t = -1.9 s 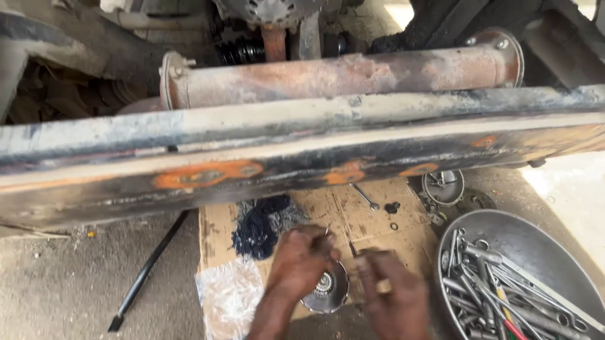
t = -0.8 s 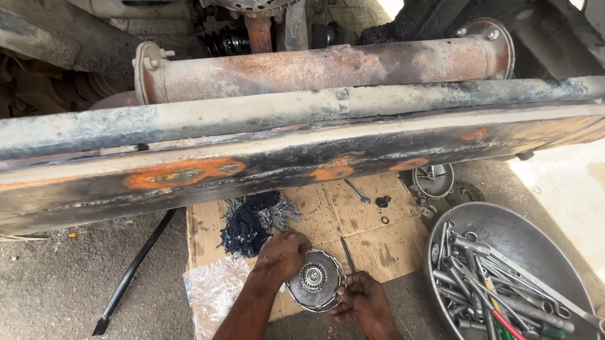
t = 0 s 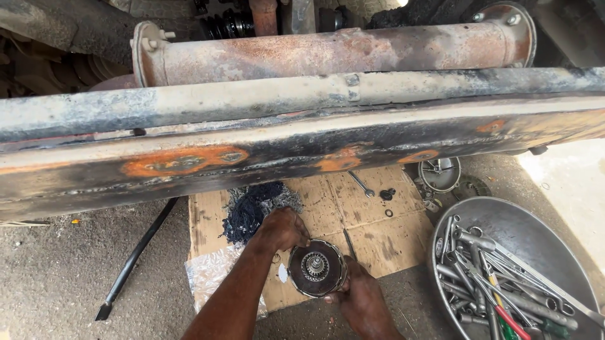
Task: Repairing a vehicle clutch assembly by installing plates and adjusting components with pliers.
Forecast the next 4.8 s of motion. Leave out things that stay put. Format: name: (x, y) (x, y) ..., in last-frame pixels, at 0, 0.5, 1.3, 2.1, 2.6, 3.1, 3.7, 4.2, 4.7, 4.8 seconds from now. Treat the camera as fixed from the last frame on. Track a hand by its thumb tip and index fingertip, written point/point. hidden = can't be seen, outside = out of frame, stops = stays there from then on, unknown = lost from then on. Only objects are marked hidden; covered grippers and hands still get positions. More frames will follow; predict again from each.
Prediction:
round metal clutch assembly: (317, 267) (314, 268) (312, 271) (316, 273) (317, 270) (318, 271) (318, 270) (322, 266) (333, 256) (336, 258)
left hand: (308, 247)/(306, 240) (309, 246)/(304, 241) (322, 249)/(320, 244) (324, 247)/(323, 234) (324, 246)/(324, 234) (324, 246)/(324, 233) (323, 245)/(321, 232) (304, 227)/(307, 230) (315, 225)/(338, 233) (326, 231)/(342, 237)
right hand: (327, 300)/(335, 260) (325, 295)/(343, 254) (318, 296)/(339, 271) (332, 289)/(345, 276) (336, 292)/(339, 269) (347, 298)/(340, 265) (342, 270)/(338, 273) (349, 266)/(344, 269) (355, 250)/(341, 282) (351, 256)/(334, 287)

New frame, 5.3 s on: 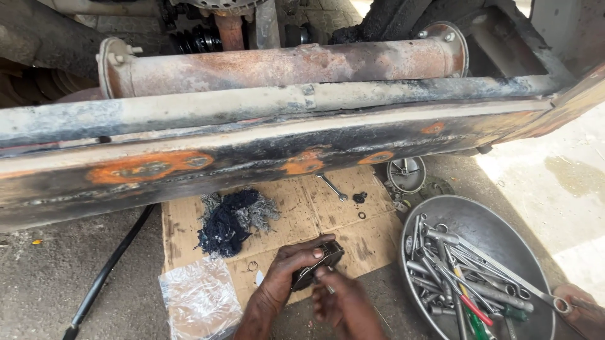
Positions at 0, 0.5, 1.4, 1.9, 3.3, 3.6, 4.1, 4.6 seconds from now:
round metal clutch assembly: (317, 265) (319, 263) (310, 269) (302, 275) stops
green-handled screwdriver: (465, 293) (465, 293) (465, 293) (465, 293) (465, 293) (470, 292) (496, 240) (347, 207)
left hand: (316, 256)/(330, 242) (314, 251)/(331, 240) (296, 239)/(311, 246) (298, 255)/(295, 250) (312, 283)/(298, 235) (312, 281)/(299, 231) (314, 283)/(292, 228) (309, 285)/(306, 232)
right hand: (323, 269)/(319, 276) (339, 270)/(326, 290) (333, 297)/(331, 298) (471, 278)/(466, 281) (499, 284)/(488, 272) (475, 286)/(478, 283) (486, 240)/(479, 213) (334, 219)/(328, 221)

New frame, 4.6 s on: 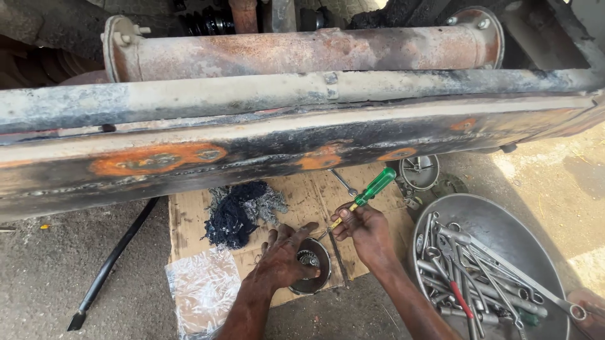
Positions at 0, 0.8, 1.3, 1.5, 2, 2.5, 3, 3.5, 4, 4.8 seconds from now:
green-handled screwdriver: (359, 201) (340, 209) (331, 206) (373, 198) (446, 251) stops
left hand: (317, 281)/(314, 225) (317, 281)/(316, 232) (316, 284)/(315, 236) (317, 281)/(307, 224) (313, 282)/(307, 224) (311, 279)/(305, 221) (310, 279)/(308, 225) (309, 278)/(309, 226) (308, 278)/(302, 215) (296, 271)/(305, 231)
right hand: (344, 212)/(337, 215) (329, 217)/(324, 219) (329, 212)/(321, 221) (370, 216)/(364, 219) (361, 254)/(353, 240) (323, 249)/(325, 249) (325, 249)/(328, 242) (325, 254)/(328, 250) (322, 252)/(324, 245) (323, 255)/(331, 256)

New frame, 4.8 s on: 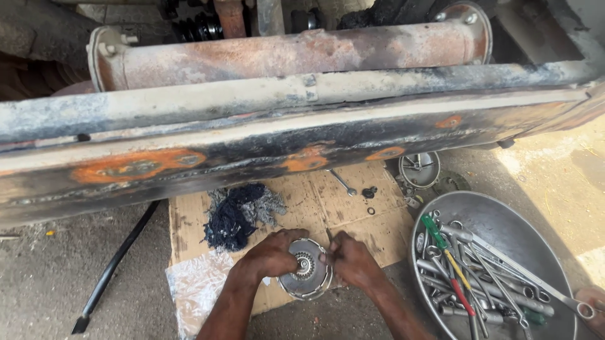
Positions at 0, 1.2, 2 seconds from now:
left hand: (295, 272)/(304, 232) (302, 240)/(304, 235) (304, 240)/(305, 237)

